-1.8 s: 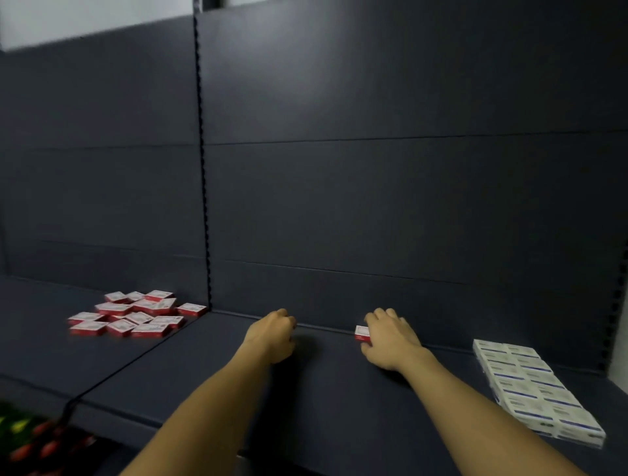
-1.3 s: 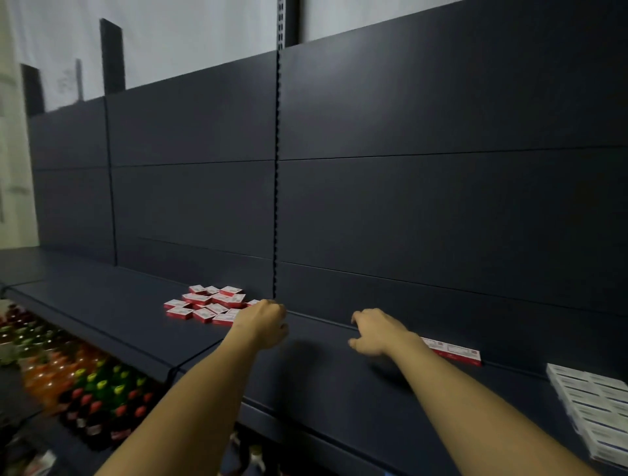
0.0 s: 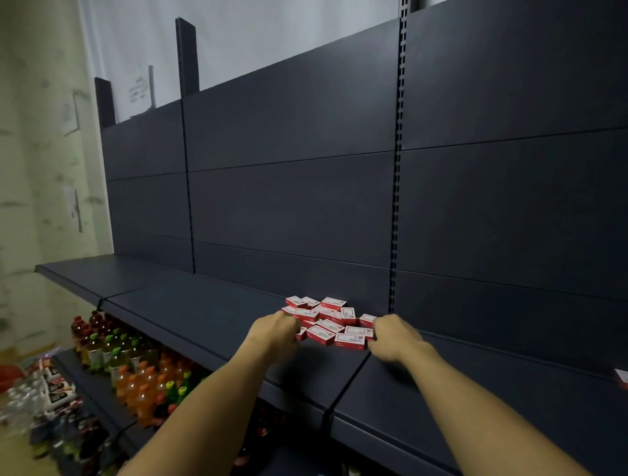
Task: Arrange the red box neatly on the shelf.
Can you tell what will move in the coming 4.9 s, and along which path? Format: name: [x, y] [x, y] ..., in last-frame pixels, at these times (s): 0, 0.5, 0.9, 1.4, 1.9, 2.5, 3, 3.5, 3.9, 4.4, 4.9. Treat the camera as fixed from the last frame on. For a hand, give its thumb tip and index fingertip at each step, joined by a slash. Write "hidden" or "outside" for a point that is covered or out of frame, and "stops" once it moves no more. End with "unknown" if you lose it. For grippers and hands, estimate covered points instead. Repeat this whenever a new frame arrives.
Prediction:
red and white small box: [305, 315] [305, 315] [305, 315] [311, 312] [301, 300] [319, 299] [355, 303] [439, 336] [544, 378] outside outside
red and white small box: [347, 314] [347, 314] [347, 314] [345, 313] [341, 311] [359, 299] [401, 315] [526, 368] outside outside outside
left hand: [296, 334]/[295, 332] [289, 318]/[287, 316] [304, 309]/[303, 297] [308, 308]/[304, 309] [297, 304]/[299, 289] [311, 300]/[316, 289] [343, 304]/[349, 296] [430, 337]/[434, 321] [533, 380]/[535, 360] outside outside
right hand: [374, 342]/[376, 340] [356, 310]/[362, 315] [347, 302]/[356, 304] [342, 306]/[356, 310] [335, 313]/[344, 309] [360, 305]/[368, 287] [405, 322]/[413, 311] [528, 378]/[547, 364] outside outside outside

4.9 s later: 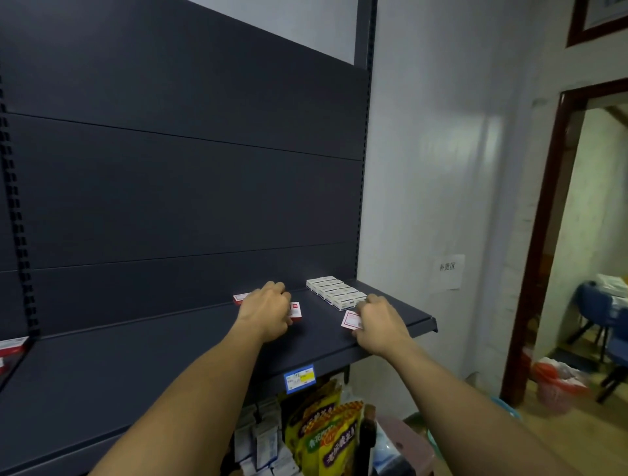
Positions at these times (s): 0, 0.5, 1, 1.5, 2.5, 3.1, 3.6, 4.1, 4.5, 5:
red and white small box: [295, 310] [282, 288] [257, 293] [256, 298] [253, 302] stops
red and white small box: [351, 320] [326, 292] [292, 292] [272, 291] [271, 297] stops
left hand: [291, 313]/[288, 299] [280, 290]/[276, 279] [255, 299]/[251, 286] [257, 300]/[254, 287] [258, 301]/[251, 290] [259, 303]/[251, 290] [225, 300]/[214, 289] [168, 319]/[151, 313] [107, 341]/[89, 342] outside
right hand: [356, 328]/[358, 310] [328, 296]/[330, 283] [293, 297]/[291, 286] [275, 299]/[269, 285] [273, 302]/[265, 289] [271, 302]/[267, 295] [266, 296]/[265, 275] [235, 310]/[231, 295] [193, 322]/[187, 307] [124, 350]/[121, 332]

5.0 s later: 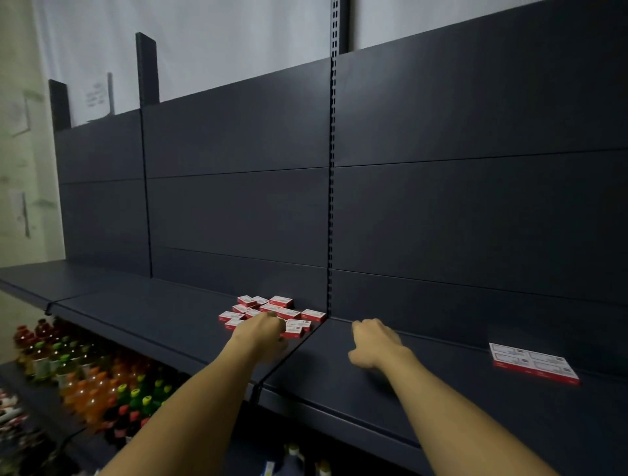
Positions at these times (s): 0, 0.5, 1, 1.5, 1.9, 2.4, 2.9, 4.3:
red and white small box: [246, 300] [246, 300] [246, 300] [246, 300] [246, 300] [250, 301] [243, 284] [308, 298]
red and white small box: [282, 301] [282, 301] [282, 301] [282, 301] [282, 301] [279, 301] [280, 301] [355, 321]
left hand: [280, 335]/[276, 334] [245, 327]/[244, 322] [220, 310]/[225, 306] [229, 299]/[239, 290] [242, 307]/[252, 291] [242, 302]/[256, 296] [237, 285]/[245, 280] [302, 299]/[307, 296]
right hand: [356, 349]/[359, 334] [315, 338]/[320, 325] [289, 303]/[291, 294] [295, 301]/[297, 290] [288, 302]/[295, 293] [270, 302]/[279, 292] [267, 302]/[280, 294] [341, 319]/[353, 313]

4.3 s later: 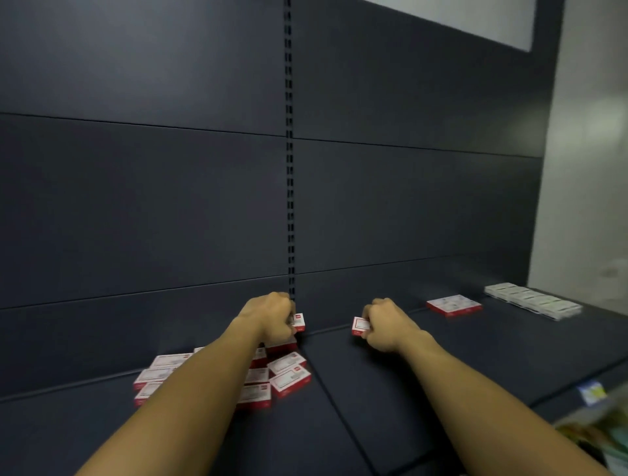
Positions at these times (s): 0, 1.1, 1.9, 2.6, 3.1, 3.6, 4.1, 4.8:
red and white small box: [297, 322] [528, 340] [521, 310] [473, 292] [472, 308] [472, 312] stops
red and white small box: [360, 326] [612, 358] [593, 317] [508, 297] [482, 309] [476, 310] stops
left hand: [289, 326]/[288, 320] [521, 343]/[508, 339] [521, 315]/[508, 309] [468, 293]/[462, 288] [473, 311]/[464, 306] [477, 315]/[467, 305] [481, 315]/[465, 305] [481, 314]/[462, 301]
right hand: [364, 329]/[366, 317] outside/[627, 353] [610, 321]/[602, 304] [519, 299]/[513, 288] [494, 312]/[481, 296] [487, 313]/[474, 298] [489, 314]/[474, 300] [487, 314]/[479, 306]

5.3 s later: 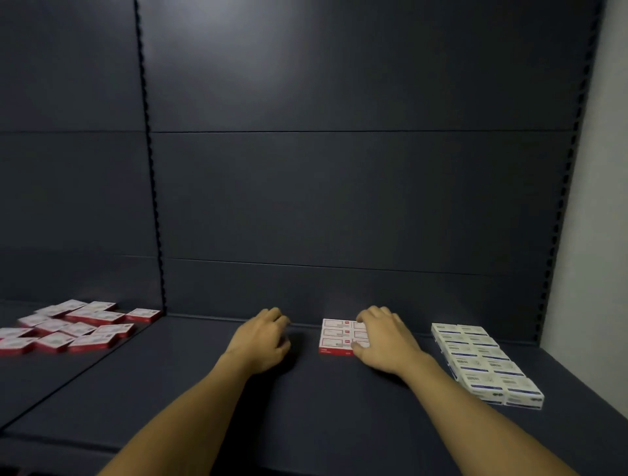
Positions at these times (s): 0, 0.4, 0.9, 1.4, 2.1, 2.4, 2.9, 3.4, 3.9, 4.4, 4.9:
red and white small box: [80, 315] [80, 315] [80, 315] [80, 315] [80, 315] [80, 315] [80, 315] [92, 309] [92, 308] [90, 303] [105, 302]
red and white small box: [106, 317] [106, 317] [106, 317] [106, 317] [106, 317] [106, 317] [100, 317] [116, 298] [123, 301] [135, 301] [152, 315]
left hand: [290, 338]/[289, 321] [211, 347]/[213, 331] [105, 359]/[104, 350] [10, 358]/[29, 346] [13, 331]/[29, 318] [25, 317]/[42, 310] [48, 310]/[63, 303] [82, 310]/[83, 313] [84, 313]/[94, 307] [83, 303]/[92, 298] [96, 305]/[103, 301]
right hand: [349, 341]/[355, 319] [294, 344]/[301, 321] [197, 349]/[210, 326] [124, 346]/[141, 325] [100, 318]/[112, 307] [98, 314]/[111, 300] [90, 324]/[106, 316] [107, 304]/[115, 295] [109, 309]/[123, 298] [121, 309]/[134, 299] [141, 320]/[152, 317]

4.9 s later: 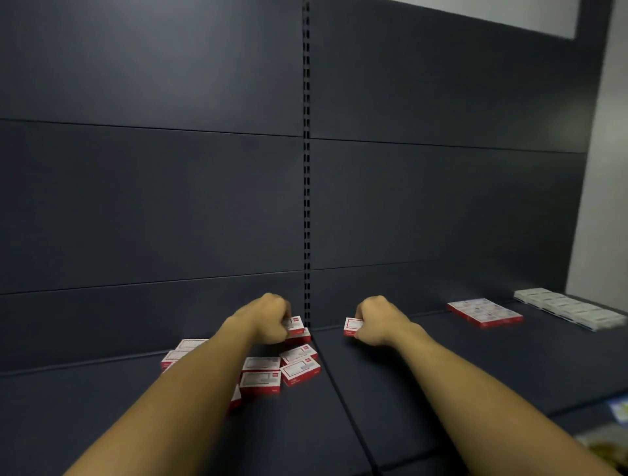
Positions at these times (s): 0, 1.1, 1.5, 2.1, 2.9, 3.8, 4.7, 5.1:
red and white small box: [294, 325] [471, 333] [553, 347] [573, 331] [511, 306] [505, 322] stops
red and white small box: [353, 327] [580, 356] outside outside [568, 313] [515, 319] [522, 322] [522, 323]
left hand: [282, 331]/[286, 325] [465, 337]/[459, 325] [546, 349]/[536, 338] [569, 333]/[558, 323] [509, 306]/[502, 299] [510, 327]/[498, 314] stops
right hand: [361, 332]/[364, 327] [589, 363]/[603, 360] outside outside [577, 317]/[573, 308] [524, 324]/[510, 306] [530, 328]/[516, 310] [529, 328]/[517, 315]

